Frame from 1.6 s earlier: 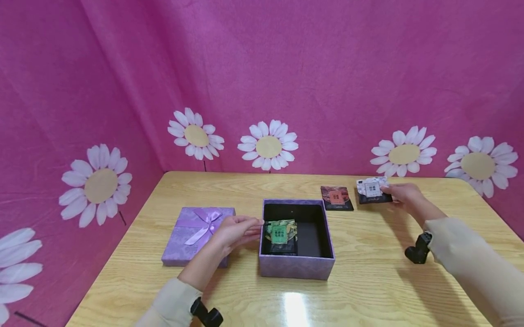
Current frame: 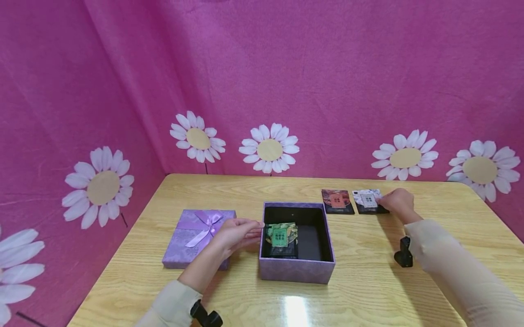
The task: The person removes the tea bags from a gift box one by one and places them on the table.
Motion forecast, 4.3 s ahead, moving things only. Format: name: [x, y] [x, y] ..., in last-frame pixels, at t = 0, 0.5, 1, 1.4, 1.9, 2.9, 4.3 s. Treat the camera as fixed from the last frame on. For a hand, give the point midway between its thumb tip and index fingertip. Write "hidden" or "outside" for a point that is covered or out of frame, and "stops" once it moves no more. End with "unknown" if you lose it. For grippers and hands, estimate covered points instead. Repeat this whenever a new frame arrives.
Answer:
right hand: [380, 201] [382, 200] [367, 184] [346, 181] [322, 185] [292, 215] [280, 222]

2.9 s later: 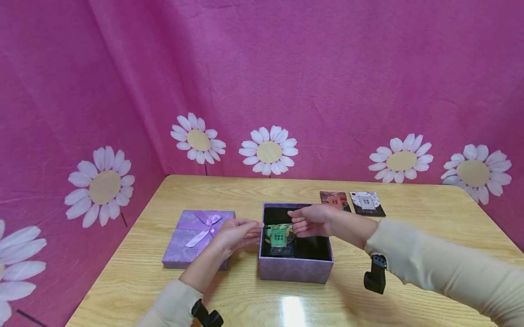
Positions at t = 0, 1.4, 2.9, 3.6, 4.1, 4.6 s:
green and black tea bag: [279, 239] [274, 235] [285, 235] [304, 229] [315, 219] [338, 213]
right hand: [291, 215] [279, 222] [291, 229] [311, 224] [322, 215] [341, 210]

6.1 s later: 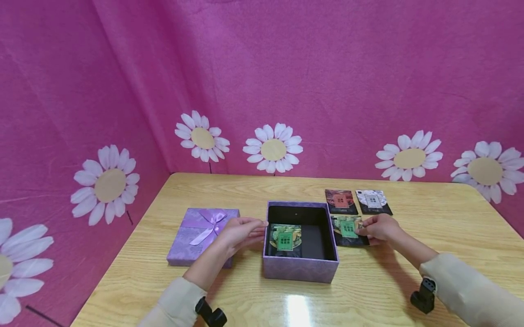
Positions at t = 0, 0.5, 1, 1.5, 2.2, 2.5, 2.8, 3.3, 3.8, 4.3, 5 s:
green and black tea bag: [285, 241] [285, 241] [285, 241] [285, 241] [285, 241] [285, 241] [285, 241] [284, 241] [281, 239] [276, 235] [283, 231]
right hand: [359, 228] [361, 229] [363, 228] [353, 212] [313, 203] [300, 209] [294, 221] [295, 228] [289, 224] [282, 227] [294, 224]

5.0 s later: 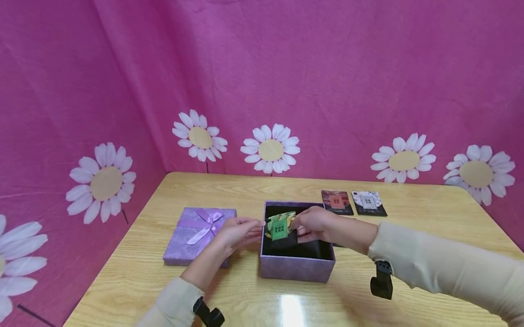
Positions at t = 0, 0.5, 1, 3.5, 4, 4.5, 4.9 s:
green and black tea bag: [281, 231] [290, 225] [309, 210] hidden hidden [379, 232] [379, 232]
right hand: [291, 224] [303, 219] [326, 208] unknown

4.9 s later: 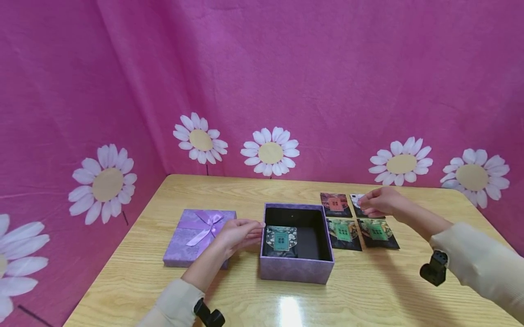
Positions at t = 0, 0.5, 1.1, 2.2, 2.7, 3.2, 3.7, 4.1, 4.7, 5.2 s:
teal and black tea bag: [281, 242] [281, 242] [281, 242] [280, 242] [279, 238] [273, 236] [271, 234] [279, 234] [293, 229] [301, 228]
right hand: [357, 203] [329, 204] [306, 209] [292, 229] [295, 226] [279, 223] [276, 221] [289, 223] [305, 217] [312, 217]

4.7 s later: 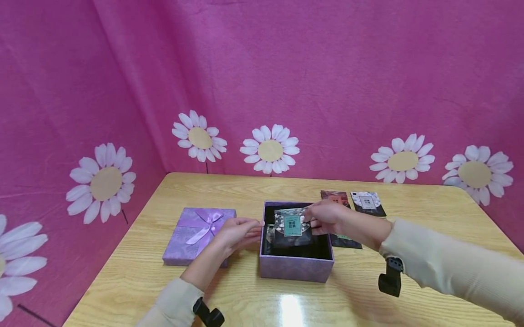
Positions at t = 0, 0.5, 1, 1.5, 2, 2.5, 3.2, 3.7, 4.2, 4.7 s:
teal and black tea bag: [292, 228] [301, 227] [303, 226] [314, 221] [331, 223] [346, 230] [355, 255] [355, 267] stops
right hand: [305, 216] [312, 216] [314, 213] [328, 209] [340, 214] [353, 221] [364, 241] [363, 255] [366, 254] [358, 232]

